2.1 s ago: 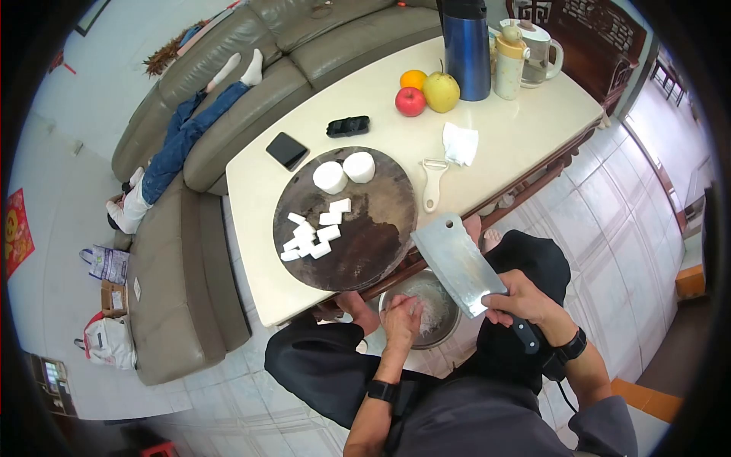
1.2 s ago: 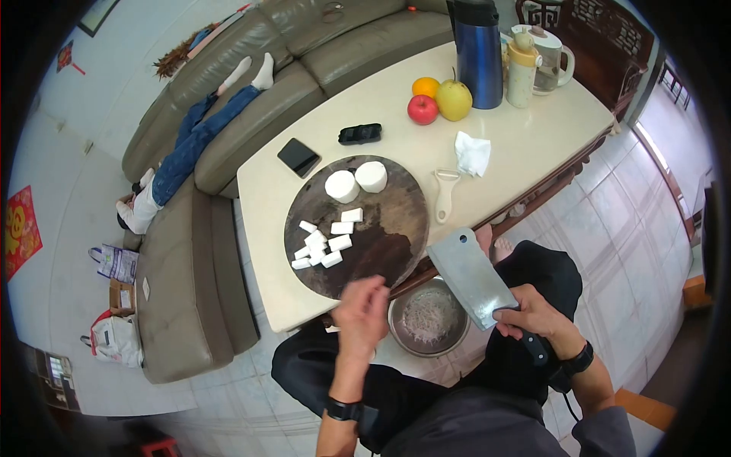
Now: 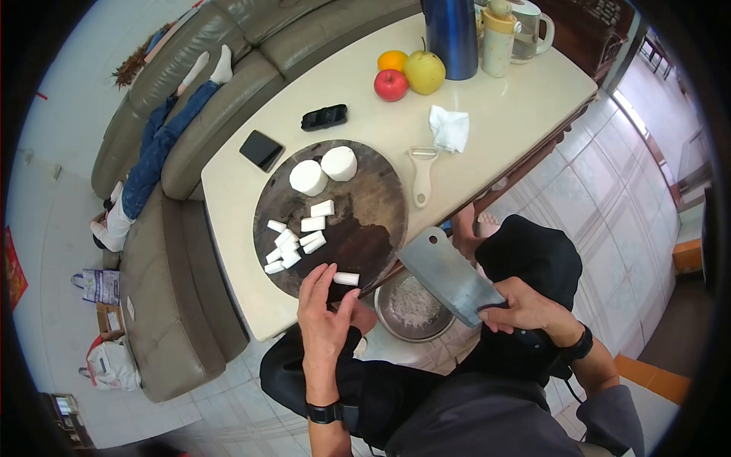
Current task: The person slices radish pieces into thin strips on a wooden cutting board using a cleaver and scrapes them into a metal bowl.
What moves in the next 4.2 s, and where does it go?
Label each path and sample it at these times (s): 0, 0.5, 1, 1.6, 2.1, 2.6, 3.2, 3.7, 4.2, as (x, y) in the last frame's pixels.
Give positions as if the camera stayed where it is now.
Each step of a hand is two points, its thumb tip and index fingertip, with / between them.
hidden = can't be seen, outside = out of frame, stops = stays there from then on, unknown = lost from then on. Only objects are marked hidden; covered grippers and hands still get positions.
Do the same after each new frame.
steel cleaver with black handle: (464, 286) (462, 286) (460, 286) (463, 285) (365, 257) (362, 252) (366, 269) (361, 266) (351, 254)
small white radish block: (314, 244) (314, 244) (316, 244) (324, 285) (321, 278) hidden hidden hidden hidden
left hand: (351, 293)/(336, 267) (356, 278)/(339, 265) (315, 251)/(308, 242) (318, 284)/(312, 277) (357, 285)/(352, 272) (350, 282)/(350, 270) (357, 301)/(349, 289) (359, 314)/(346, 300) (360, 299)/(351, 288)

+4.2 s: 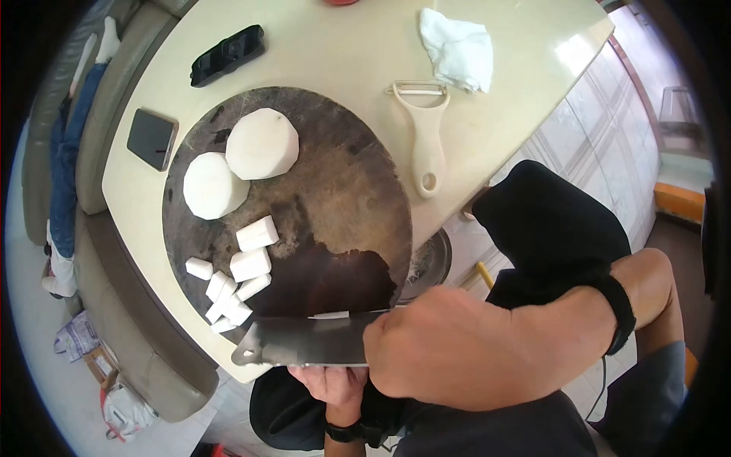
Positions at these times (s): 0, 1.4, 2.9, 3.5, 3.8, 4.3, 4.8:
steel cleaver with black handle: (337, 340) (357, 346) (368, 351) (371, 340) (376, 328) (385, 353) (351, 345)
left hand: (353, 342)/(338, 334) (356, 343)/(331, 336) (352, 341)/(326, 336) (338, 335)/(337, 339) (338, 334)/(338, 337) (339, 336)/(331, 335) (334, 339)/(335, 339)
right hand: (410, 368)/(407, 351) (454, 377)/(451, 351) (464, 370)/(461, 350) (458, 357)/(451, 342) (467, 349)/(472, 338) (479, 367)/(473, 349) (442, 368)/(445, 354)

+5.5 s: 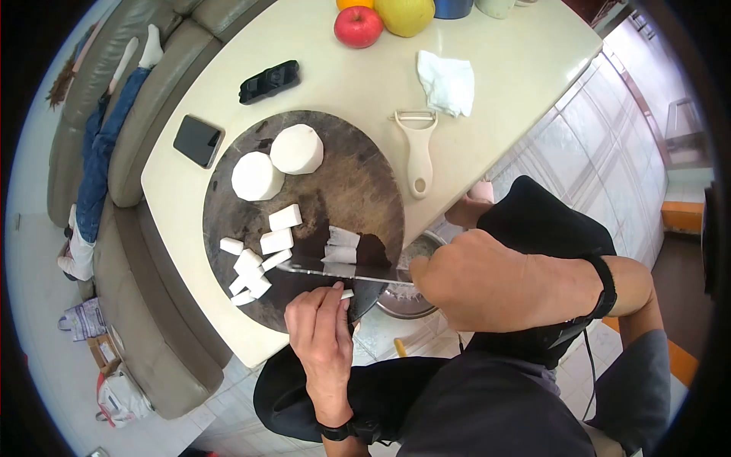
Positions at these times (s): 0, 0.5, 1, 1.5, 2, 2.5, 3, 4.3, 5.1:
steel cleaver with black handle: (368, 274) (371, 260) (374, 272) (380, 304) (384, 306) (358, 293) (375, 300) (373, 301) (348, 302)
small white radish block: (345, 295) (355, 289) (347, 285) stops
left hand: (342, 302)/(338, 292) (345, 299)/(335, 286) (341, 298)/(335, 287) (353, 310)/(353, 298) (366, 315)/(353, 303) (354, 307)/(351, 295) (359, 310)/(354, 300) stops
right hand: (444, 299)/(437, 291) (455, 287)/(453, 278) (457, 294)/(449, 283) (458, 321)/(460, 303) (459, 313)/(467, 302) (436, 310)/(438, 297) (455, 315)/(456, 300) (452, 318)/(454, 301) (416, 320)/(415, 306)

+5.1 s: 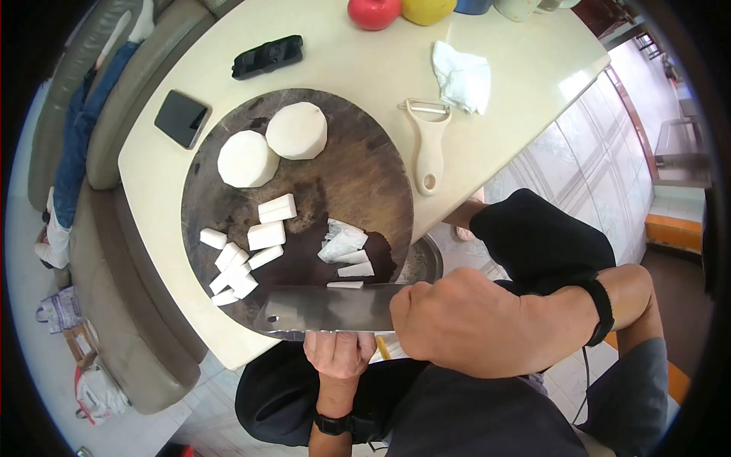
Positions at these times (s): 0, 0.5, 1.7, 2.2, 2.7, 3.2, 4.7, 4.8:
steel cleaver with black handle: (352, 310) (383, 317) (359, 314) (365, 316) (353, 301) (372, 317) (354, 311) (355, 313)
left hand: (353, 315)/(351, 307) (358, 314)/(353, 303) (358, 312)/(354, 305) (367, 319)/(354, 308) (359, 308)/(355, 307) stops
right hand: (426, 330)/(428, 316) (465, 333)/(466, 317) (443, 332)/(444, 318) (445, 331)/(446, 321) (435, 320)/(426, 309) (453, 338)/(457, 324) (438, 327)/(434, 320) (435, 328)/(432, 315)

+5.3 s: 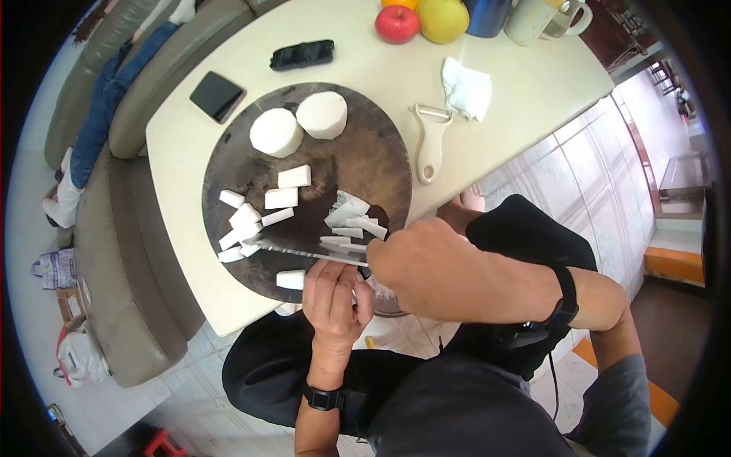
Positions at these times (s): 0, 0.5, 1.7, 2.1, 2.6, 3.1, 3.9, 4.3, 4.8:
steel cleaver with black handle: (333, 256) (370, 231) (417, 160) (393, 218) (388, 282) (395, 286) (394, 282) (408, 265) (416, 292)
left hand: (353, 275)/(352, 267) (265, 251)/(262, 224) (347, 273)/(344, 256) (344, 302)/(349, 281) (348, 300)/(349, 278) (345, 301)/(348, 280) (346, 296)/(346, 286) (354, 287)/(351, 270) (316, 288)/(328, 267)
right hand: (395, 280)/(392, 268) (409, 269)/(420, 279) (427, 198)/(430, 212) (437, 263)/(444, 262) (449, 313)/(456, 305) (473, 317)/(472, 301) (472, 316)/(467, 300) (468, 306)/(481, 298) (473, 328)/(494, 341)

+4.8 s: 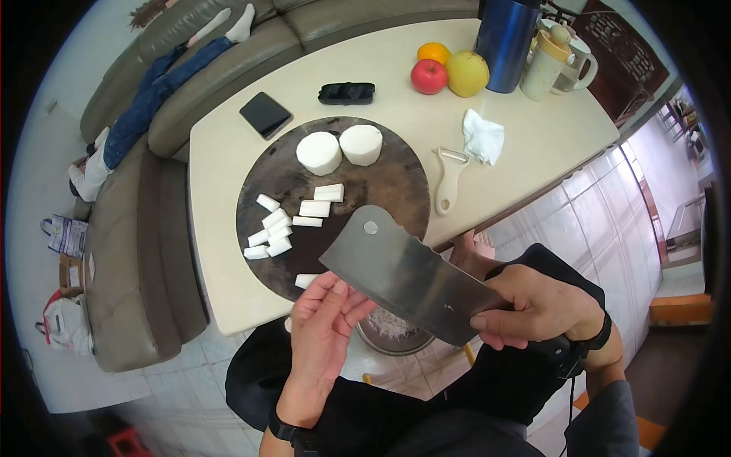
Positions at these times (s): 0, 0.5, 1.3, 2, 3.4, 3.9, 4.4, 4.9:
steel cleaver with black handle: (428, 288) (446, 263) (453, 260) (445, 257) (409, 298) (392, 297) (396, 297) (387, 293)
thin white radish slice: hidden hidden hidden (370, 249) (356, 278) (352, 284) (354, 276) (356, 277)
left hand: (336, 283)/(350, 267) (373, 311)/(380, 305) (399, 319)/(400, 308) (370, 257)/(366, 246) (356, 301)/(360, 279) (350, 304)/(357, 285) (354, 309)/(358, 283) (353, 309)/(359, 281)
right hand: (478, 322)/(498, 340) (487, 302)/(505, 321) (499, 303)/(509, 313) (489, 306)/(503, 301) (475, 340)/(475, 320) (447, 344)/(446, 332) (455, 343)/(453, 326) (446, 332)/(446, 322)

